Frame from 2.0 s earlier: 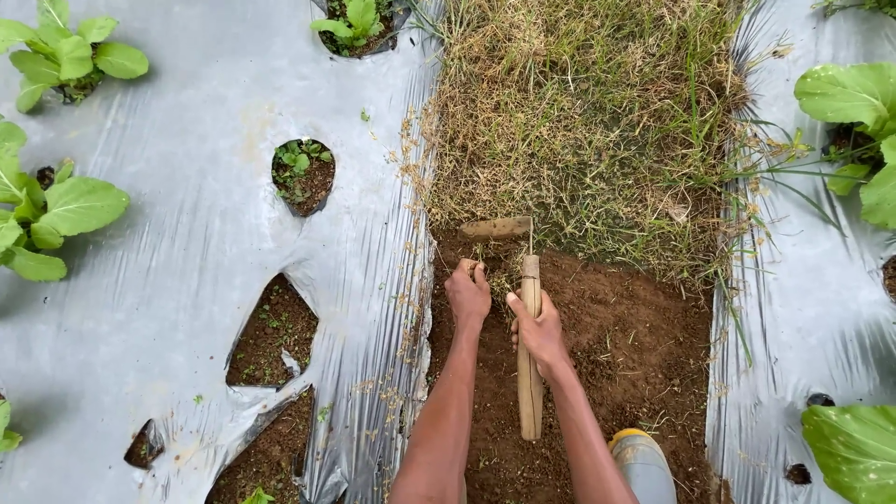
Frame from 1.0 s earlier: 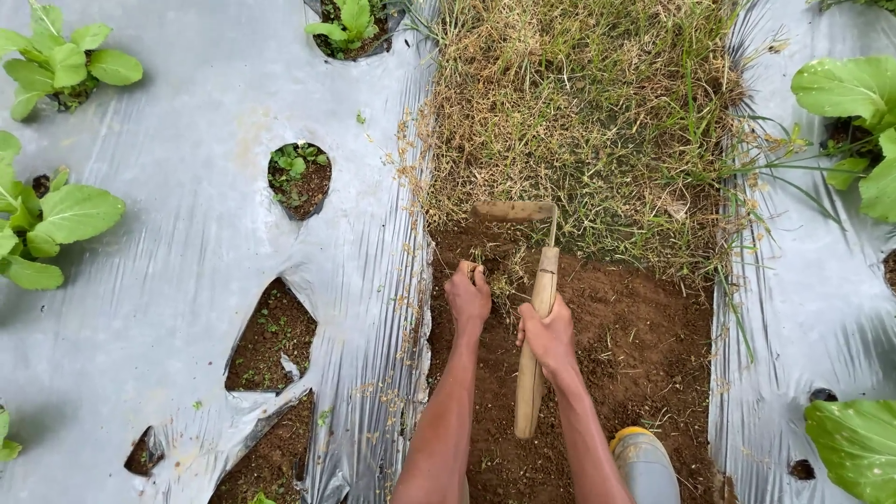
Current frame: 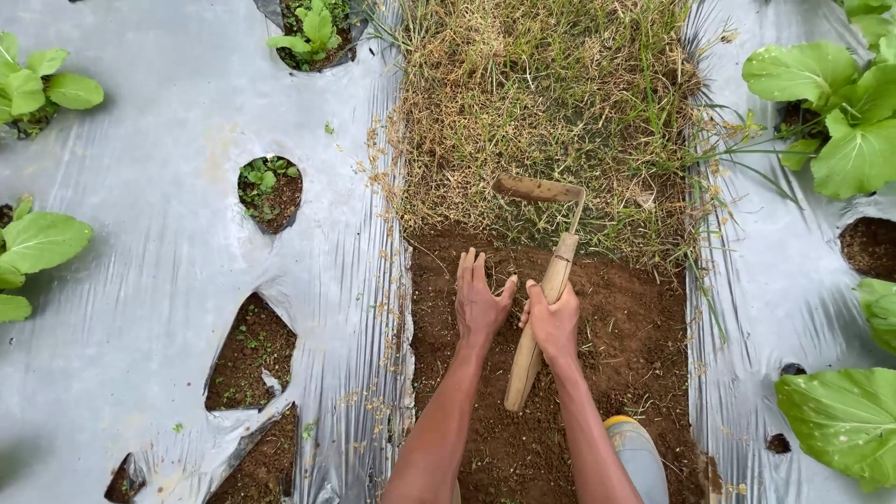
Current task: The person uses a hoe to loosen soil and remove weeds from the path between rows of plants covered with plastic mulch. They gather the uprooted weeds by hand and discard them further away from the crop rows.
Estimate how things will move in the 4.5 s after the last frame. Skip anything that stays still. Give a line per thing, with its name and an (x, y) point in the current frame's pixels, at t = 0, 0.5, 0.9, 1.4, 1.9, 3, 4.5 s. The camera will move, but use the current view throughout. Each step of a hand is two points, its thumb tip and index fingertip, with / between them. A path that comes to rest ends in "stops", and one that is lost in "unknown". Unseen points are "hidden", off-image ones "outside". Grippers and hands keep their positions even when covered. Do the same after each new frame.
wooden-handled hand hoe: (559, 266) (551, 288) (547, 283) (557, 291) (561, 281) (560, 269) (606, 296)
small bunch of uprooted weeds: (496, 290) (505, 293) (502, 285) (499, 275) (495, 265) (499, 270) (537, 290)
left hand: (509, 279)/(484, 256) (511, 288)/(494, 264) (512, 298)/(499, 269) (509, 287)/(478, 260) (494, 259)/(473, 237) (488, 259)/(466, 240) (539, 282)/(532, 261)
right hand: (531, 293)/(534, 291) (536, 310)/(538, 310) (532, 309)/(536, 313) (543, 314)/(546, 314) (548, 306)/(552, 306) (541, 295)/(542, 296) (578, 314)/(579, 318)

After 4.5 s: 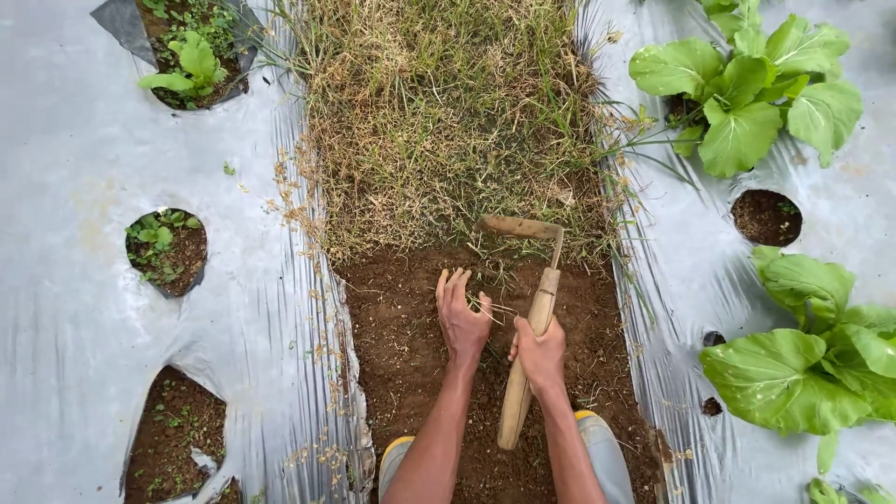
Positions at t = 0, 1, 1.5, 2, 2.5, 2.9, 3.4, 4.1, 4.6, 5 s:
wooden-handled hand hoe: (543, 300) (543, 280) (530, 287) (535, 289) (533, 276) (513, 286) (520, 290) (574, 271) (580, 281) (560, 299)
small bunch of uprooted weeds: (479, 302) (459, 267) (471, 269) (478, 270) (474, 288) (467, 288) (472, 295) (480, 293) (491, 287) (492, 280)
left hand: (479, 294)/(469, 274) (457, 263)/(449, 248) (461, 260)/(438, 236) (459, 263)/(448, 241) (456, 286)/(447, 267) (443, 286)/(436, 269) (444, 275)/(434, 248) (488, 293)/(463, 269) (506, 295)/(478, 267) (499, 274)/(492, 252)
right hand: (520, 321)/(522, 325) (520, 307)/(522, 308) (511, 306)/(513, 307) (516, 312)/(517, 312) (512, 301)/(513, 300) (499, 313)/(502, 315) (508, 316)/(510, 312) (548, 303)/(550, 304) (549, 302)/(551, 307) (539, 318)/(542, 321)

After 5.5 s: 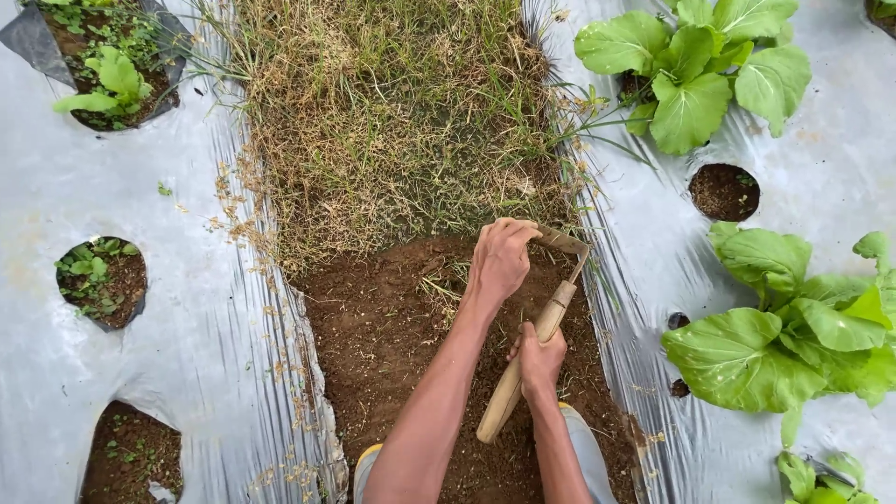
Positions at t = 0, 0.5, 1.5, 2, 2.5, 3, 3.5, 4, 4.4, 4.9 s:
wooden-handled hand hoe: (553, 309) (539, 297) (539, 289) (544, 304) (545, 290) (516, 321) (495, 342) (488, 338) (511, 341) (506, 350)
small bunch of uprooted weeds: (444, 287) (444, 287) (444, 287) (444, 287) (444, 287) (444, 287) (444, 287) (447, 304) (454, 318) (458, 320)
left hand: (517, 245)/(536, 247) (497, 232)/(491, 223) (487, 252)/(487, 261) (483, 255)/(488, 261) (485, 256)/(480, 255) (473, 259)/(471, 256) (457, 284)/(460, 278) (450, 326)/(455, 311) (445, 341)/(452, 326) (447, 321)/(430, 283)
right hand: (523, 330)/(525, 331) (512, 309)/(519, 315) (518, 307)/(519, 308) (517, 324)/(520, 325) (516, 307)/(518, 311) (493, 334)/(497, 338) (473, 350)/(475, 352) (468, 347)/(471, 352) (485, 346)/(486, 351) (486, 359)/(488, 365)

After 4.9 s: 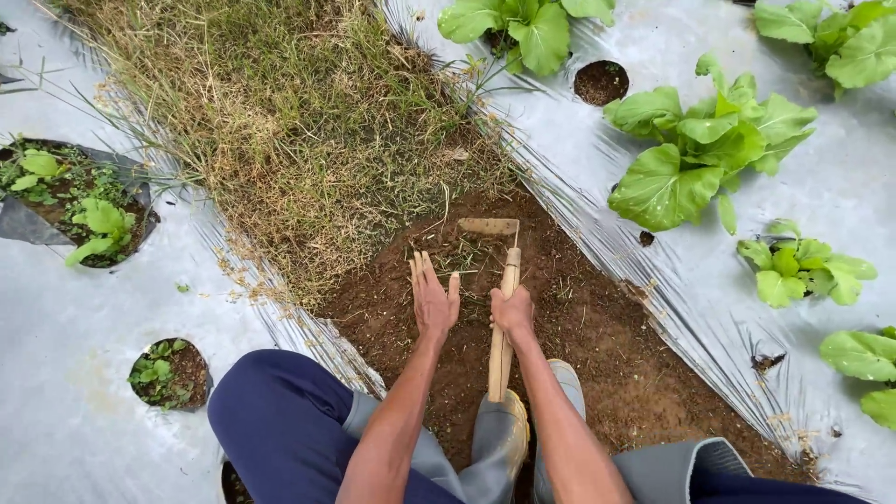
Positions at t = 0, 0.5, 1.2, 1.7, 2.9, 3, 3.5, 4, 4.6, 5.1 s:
wooden-handled hand hoe: (510, 277) (523, 274) (496, 262) (493, 273) (475, 274) (480, 277) (537, 222) (545, 213) (541, 203) (540, 205)
small bunch of uprooted weeds: (459, 262) (488, 280) stops
left hand: (453, 273)/(425, 254) (462, 265)/(446, 243) (435, 270)/(435, 246) (461, 290)/(454, 264) (447, 302)/(437, 283) (447, 305)/(437, 287) (476, 227)/(477, 223) (521, 174)/(502, 152) (503, 178)/(503, 184) (504, 175)/(503, 182)
right hand: (498, 291)/(503, 295) (508, 288)/(510, 292) (485, 278)/(490, 281) (483, 288)/(489, 291) (473, 288)/(476, 289) (475, 290)/(478, 291) (516, 232)/(526, 236) (520, 223)/(528, 225) (527, 215)/(528, 217) (523, 223)/(528, 223)

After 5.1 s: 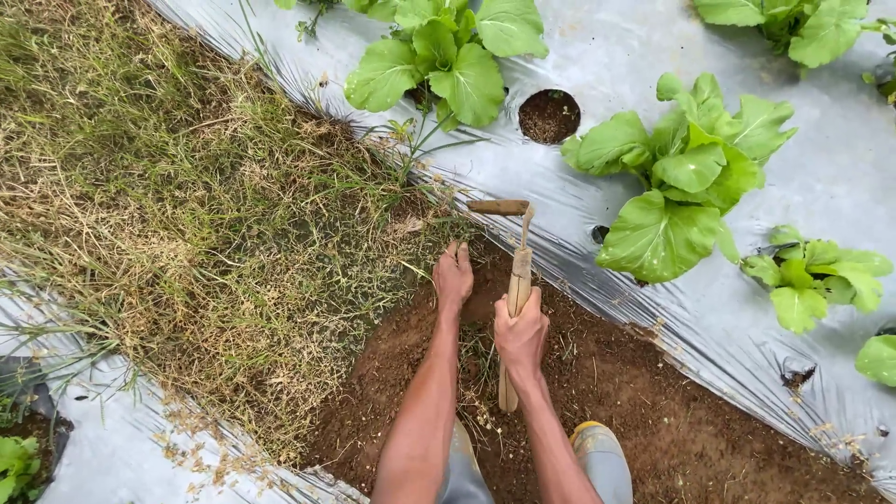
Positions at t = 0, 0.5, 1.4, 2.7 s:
wooden-handled hand hoe: (519, 280) (519, 287) (514, 298) (523, 295)
left hand: (470, 250)/(470, 251) (466, 252)/(471, 265) (449, 268)/(446, 274) (464, 285)/(461, 275)

